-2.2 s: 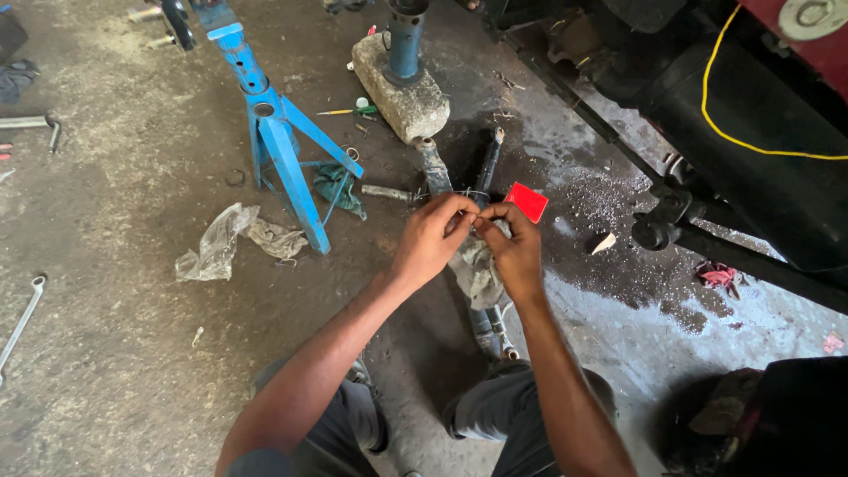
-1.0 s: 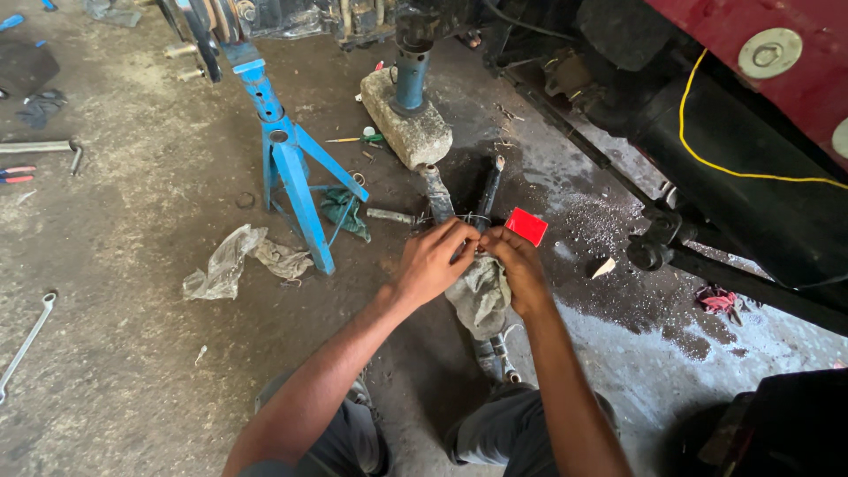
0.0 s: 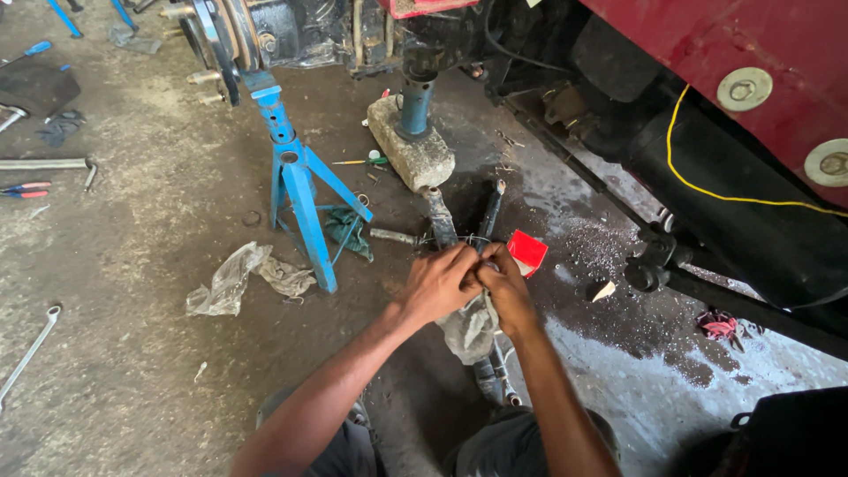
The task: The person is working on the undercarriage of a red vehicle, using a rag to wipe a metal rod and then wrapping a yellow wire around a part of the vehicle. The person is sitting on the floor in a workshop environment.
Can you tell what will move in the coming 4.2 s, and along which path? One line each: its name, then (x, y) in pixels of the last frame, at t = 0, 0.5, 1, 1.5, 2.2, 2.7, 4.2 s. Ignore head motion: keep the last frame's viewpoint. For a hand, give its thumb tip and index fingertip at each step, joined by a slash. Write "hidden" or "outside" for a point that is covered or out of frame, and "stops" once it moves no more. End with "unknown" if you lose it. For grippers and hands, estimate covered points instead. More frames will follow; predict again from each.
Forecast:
grey cloth rag: (469, 329) (484, 309) (472, 309) (472, 312) (470, 304) (457, 295) (497, 267)
left hand: (474, 274)/(472, 260) (413, 221)/(412, 222) (475, 258)/(477, 249) (470, 262)/(469, 253) (476, 261)/(468, 255) (464, 252)/(465, 254) (488, 94)/(513, 101)
right hand: (480, 270)/(481, 257) (504, 261)/(503, 255) (490, 255)/(489, 244) (487, 256)/(484, 246) (499, 254)/(493, 241) (471, 267)/(477, 241) (532, 252)/(528, 236)

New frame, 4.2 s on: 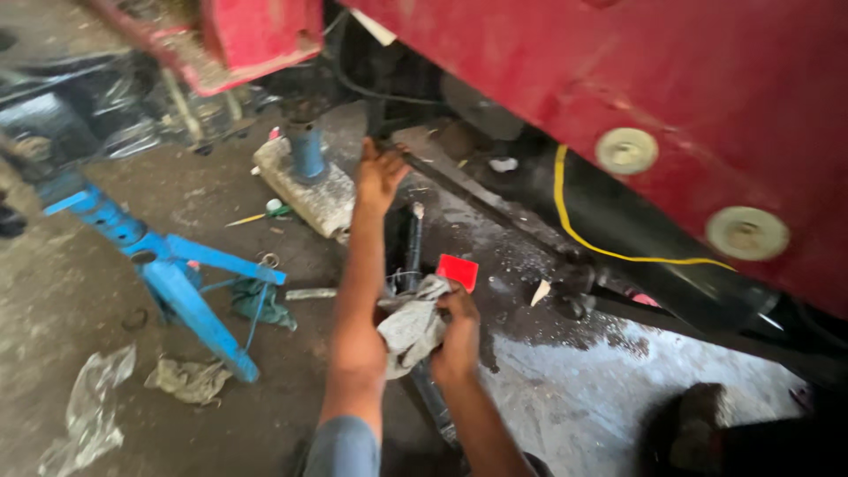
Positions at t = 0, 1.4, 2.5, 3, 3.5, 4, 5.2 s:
grey cloth rag: (413, 327) (452, 339) (399, 349) (467, 372) outside (471, 333) (461, 328)
left hand: (364, 130)/(393, 132) (289, 413)/(290, 398) (278, 394)/(275, 393) (221, 358)/(232, 344) outside (467, 321)/(466, 315) (468, 311)/(474, 308)
right hand: (446, 301)/(438, 283) (485, 290)/(476, 292) (395, 316)/(396, 317) (509, 326)/(491, 319) (575, 316)/(558, 305) (516, 314)/(507, 309) (584, 286)/(598, 276)

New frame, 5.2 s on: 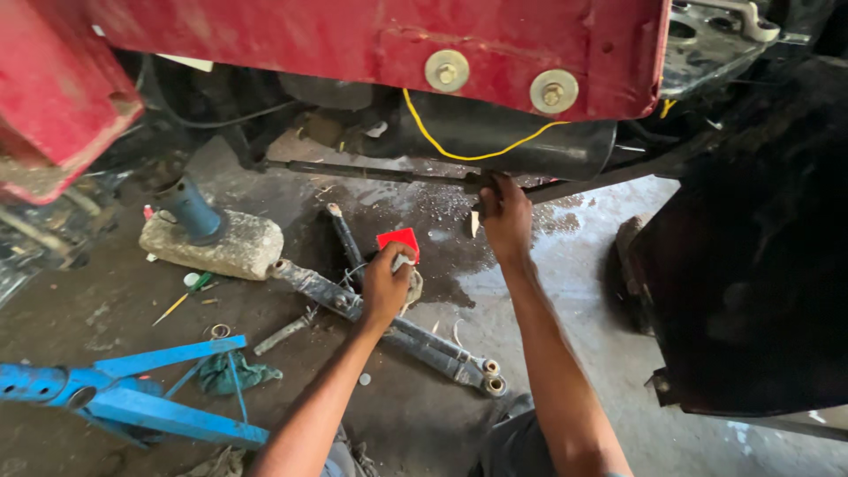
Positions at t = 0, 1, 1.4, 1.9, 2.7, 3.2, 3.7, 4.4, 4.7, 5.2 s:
grey cloth rag: (409, 280) (381, 211) (394, 204) (390, 208) (460, 226) (434, 235) (430, 237) stops
left hand: (407, 262)/(411, 257) (375, 183)/(360, 166) (385, 172)/(378, 168) (387, 180)/(379, 168) (378, 181)/(383, 174) (384, 182)/(390, 172) (394, 185)/(389, 172) (393, 184)/(385, 181) (382, 181)/(380, 186) (375, 180)/(380, 186)
right hand: (484, 189)/(490, 176) (447, 213)/(441, 200) (438, 220)/(426, 213) (434, 226)/(425, 221) (488, 211)/(475, 207) (463, 219)/(450, 206) (453, 219)/(444, 207) (451, 221)/(441, 209) stops

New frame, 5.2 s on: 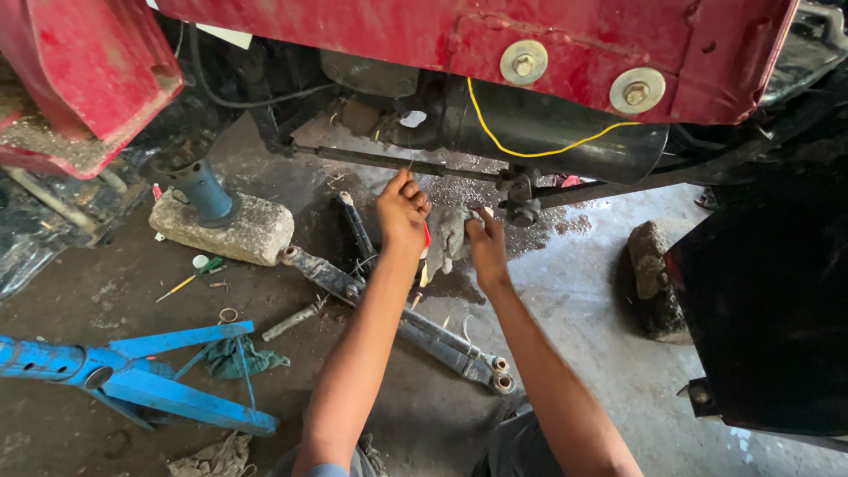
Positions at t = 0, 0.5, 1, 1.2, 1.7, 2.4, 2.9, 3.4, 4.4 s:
left hand: (402, 171)/(405, 178) (424, 176)/(413, 166) (423, 179)/(413, 170) (423, 178)/(412, 169) (430, 177)/(417, 171) (426, 173)/(420, 167) (420, 163)/(412, 152) (479, 107)/(483, 110) (456, 115)/(465, 118)

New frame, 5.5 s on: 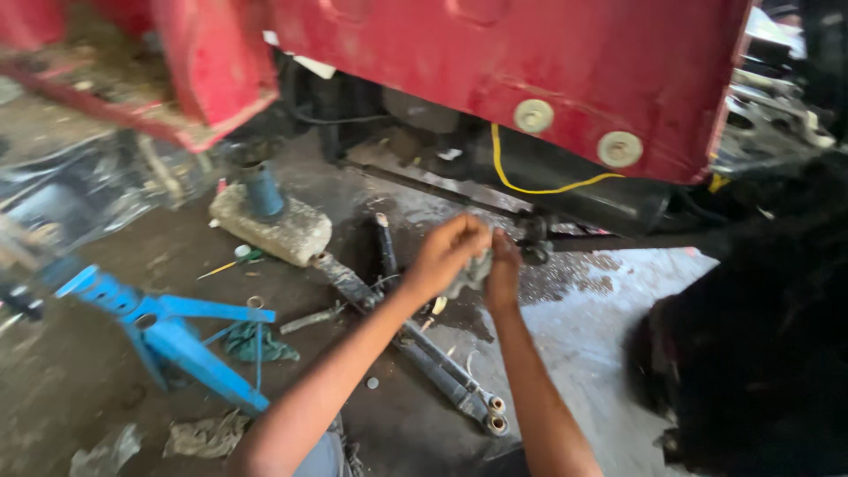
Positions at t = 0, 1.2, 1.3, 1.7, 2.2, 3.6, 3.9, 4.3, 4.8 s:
grey cloth rag: (472, 265) outside stops
roll of yellow tape: hidden hidden hidden hidden hidden (374, 323) (385, 323) (334, 320) (315, 270)
strip of yellow tape: hidden hidden hidden hidden hidden (399, 325) (423, 312) (409, 303) hidden
left hand: (484, 236)/(481, 235) outside unknown
right hand: (499, 232)/(484, 229) (369, 344)/(362, 343) (369, 340)/(361, 338) (363, 337)/(357, 337) (363, 340)/(354, 338) (419, 332)/(422, 329) (453, 305)/(457, 304) (463, 294)/(466, 294) (409, 306)/(419, 279)

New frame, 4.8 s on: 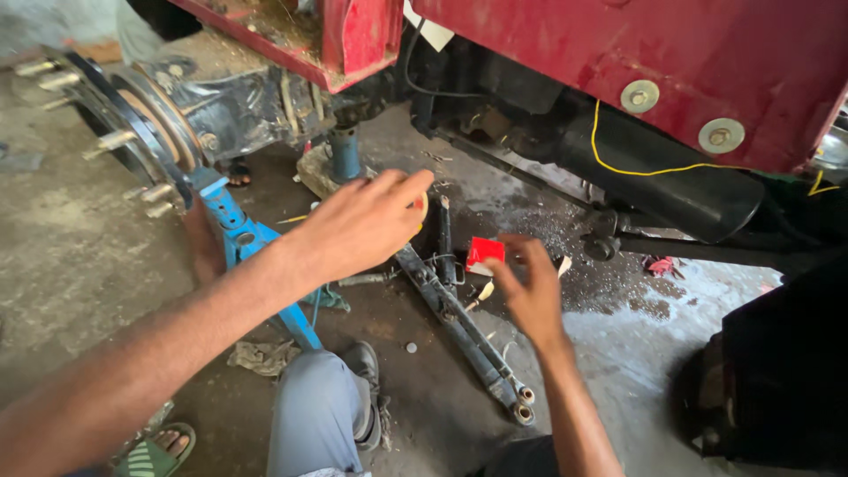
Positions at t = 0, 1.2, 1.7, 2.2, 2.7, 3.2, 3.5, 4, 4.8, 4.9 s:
strip of yellow tape: hidden (555, 351) (522, 275) (516, 266) (541, 215) (546, 216) (571, 190) (590, 167) (566, 201) (565, 204)
right hand: (485, 263)/(498, 242) (565, 327)/(549, 332) (555, 270)/(517, 269) (526, 256)/(510, 242) (535, 216)/(534, 198) (570, 197)/(578, 169) (602, 175)/(592, 171) (613, 177)/(598, 176) (573, 193)/(570, 194) (578, 191)/(574, 194)

